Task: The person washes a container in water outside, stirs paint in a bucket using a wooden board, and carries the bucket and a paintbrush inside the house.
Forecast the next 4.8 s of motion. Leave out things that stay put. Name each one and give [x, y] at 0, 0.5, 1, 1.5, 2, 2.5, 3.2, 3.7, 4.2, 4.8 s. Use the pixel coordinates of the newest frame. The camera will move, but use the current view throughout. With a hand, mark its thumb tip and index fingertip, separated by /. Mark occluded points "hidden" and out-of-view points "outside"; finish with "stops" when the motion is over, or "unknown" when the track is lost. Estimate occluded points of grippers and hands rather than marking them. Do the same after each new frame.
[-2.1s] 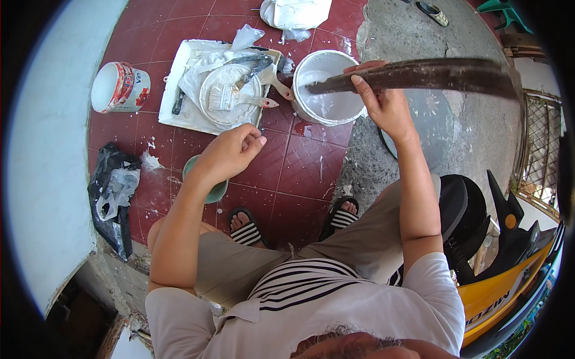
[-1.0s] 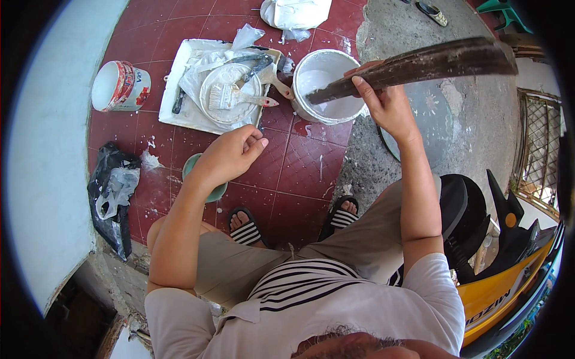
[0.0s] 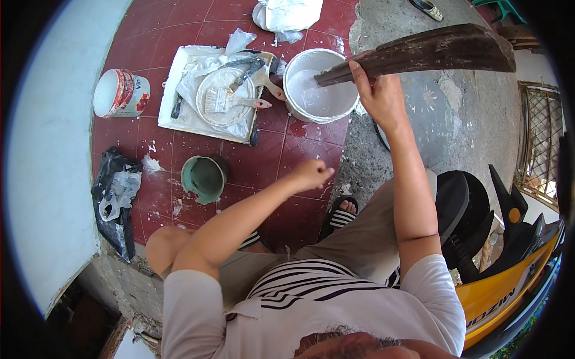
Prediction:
long dark wooden board: [404, 56] [415, 60] [409, 56] [406, 57] [411, 57] [412, 59] [406, 68] [408, 63] [414, 65] [401, 66]
left hand: [336, 171]/[326, 179] [378, 195]/[375, 207] [376, 193]/[378, 210] [375, 194]/[374, 217] [375, 196]/[375, 217] [376, 193]/[380, 208] [374, 200]/[365, 216] [339, 196]/[319, 197] [175, 138]/[176, 138] [187, 163]/[186, 157]
right hand: [355, 67]/[357, 66] [370, 68]/[373, 71] [365, 68]/[369, 70] [365, 73]/[366, 71] [367, 73]/[368, 70] [367, 71]/[367, 71] [357, 69]/[358, 66] [353, 70]/[355, 67] [361, 67]/[365, 66] [351, 70]/[353, 67]

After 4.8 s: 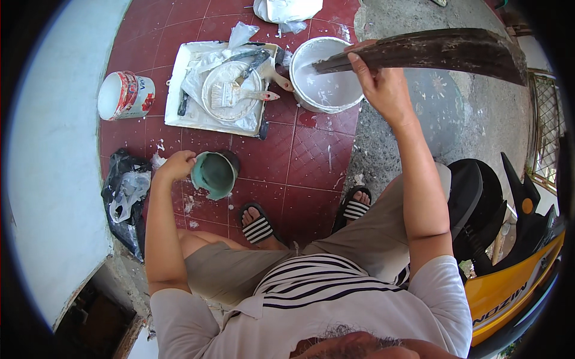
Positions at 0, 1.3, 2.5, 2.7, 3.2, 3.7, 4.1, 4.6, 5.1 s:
long dark wooden board: [408, 50] [412, 39] [415, 68] [418, 48] [421, 48] [415, 43] [420, 48] [420, 40] [418, 48]
left hand: [193, 161]/[192, 155] [201, 168]/[206, 163] [200, 167]/[199, 166] stops
right hand: [356, 56]/[358, 53] [364, 59]/[366, 56] [359, 66]/[362, 62] [370, 65]/[375, 64] [369, 62]/[375, 63] [363, 65]/[369, 65] [363, 60]/[371, 62] [368, 58]/[375, 62] [365, 54]/[371, 58]

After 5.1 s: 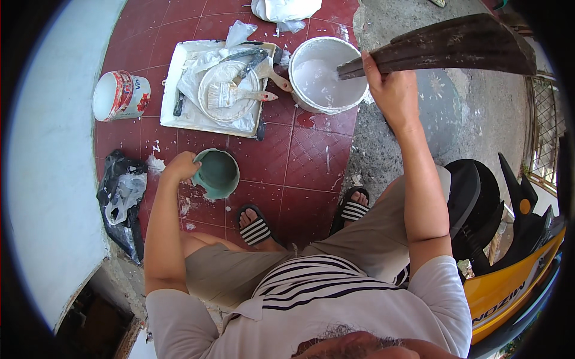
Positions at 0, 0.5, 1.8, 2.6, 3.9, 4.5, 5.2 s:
long dark wooden board: [420, 50] [417, 53] [403, 47] [423, 53] [426, 50] stops
small green plastic bucket: [216, 172] [215, 171] [213, 170] [214, 168] [265, 82] [280, 75] [286, 75]
left hand: [200, 165]/[199, 167] [199, 161]/[197, 165] [195, 159]/[193, 160] [198, 159]/[201, 152] [230, 67]/[221, 78] [244, 53]/[231, 63] [248, 56]/[239, 65]
right hand: [368, 56]/[373, 59] [362, 55]/[366, 58] [355, 63]/[358, 61] [374, 55]/[377, 56] [380, 53]/[382, 55] stops

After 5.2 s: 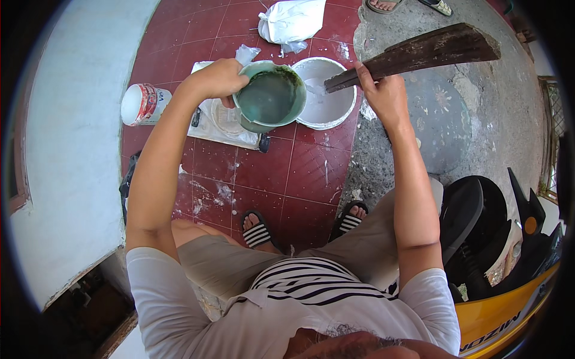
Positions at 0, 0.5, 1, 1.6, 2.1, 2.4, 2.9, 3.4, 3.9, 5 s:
long dark wooden board: [406, 56] [395, 49] [384, 52] [388, 53] [380, 67] [399, 64] [396, 71] [396, 79] [390, 82] [385, 82]
small green plastic bucket: [270, 96] [207, 140] [194, 173] [197, 168] [200, 167] [198, 167] [196, 168] [191, 164] stops
left hand: [242, 80]/[238, 87] [191, 140]/[194, 139] [186, 172]/[190, 169] [189, 169]/[193, 165] [192, 168]/[195, 163] [191, 167]/[194, 163] [187, 167]/[189, 163] [177, 156]/[175, 154] [185, 155]/[183, 148] [224, 168]/[224, 156]
right hand: [359, 66]/[364, 72] [351, 75]/[356, 78] [339, 81]/[346, 82] [343, 83]/[349, 83] [327, 87]/[331, 83] [348, 75]/[354, 74] [343, 77]/[349, 74] [342, 79]/[347, 78] [338, 81]/[343, 77] [328, 94]/[333, 90]

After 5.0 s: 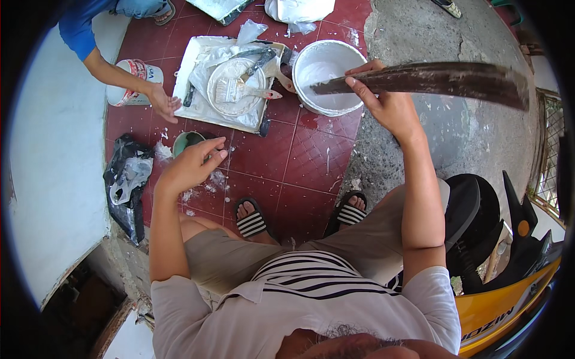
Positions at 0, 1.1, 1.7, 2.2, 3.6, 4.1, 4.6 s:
long dark wooden board: [413, 78] [422, 63] [431, 72] [429, 74] [416, 75] [416, 50] [432, 67]
left hand: [224, 154]/[223, 139] [235, 158]/[232, 148] [235, 157]/[234, 147] [235, 155]/[234, 146] [234, 151]/[232, 143] [236, 150]/[234, 142] unknown
right hand: [353, 81]/[357, 77] [371, 77]/[374, 75] [377, 67]/[380, 65] [374, 70]/[379, 67] [358, 75]/[360, 71] [364, 75]/[370, 75] [382, 62]/[384, 65]

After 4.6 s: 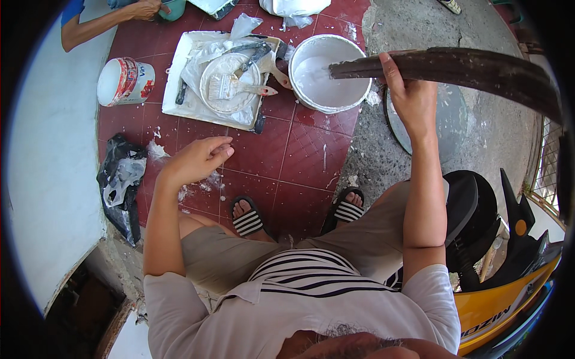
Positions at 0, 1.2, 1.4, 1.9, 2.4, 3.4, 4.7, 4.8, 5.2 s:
long dark wooden board: [435, 66] [437, 72] [437, 70] [429, 71] [438, 69] [302, 66] [204, 128] stops
right hand: [383, 59]/[385, 61] [389, 63]/[390, 62] [383, 63]/[383, 68] [382, 66]/[384, 67] [425, 56]/[420, 59] [382, 43]/[366, 49] [236, 119]/[220, 129] [232, 121]/[218, 132] [245, 95]/[246, 87]

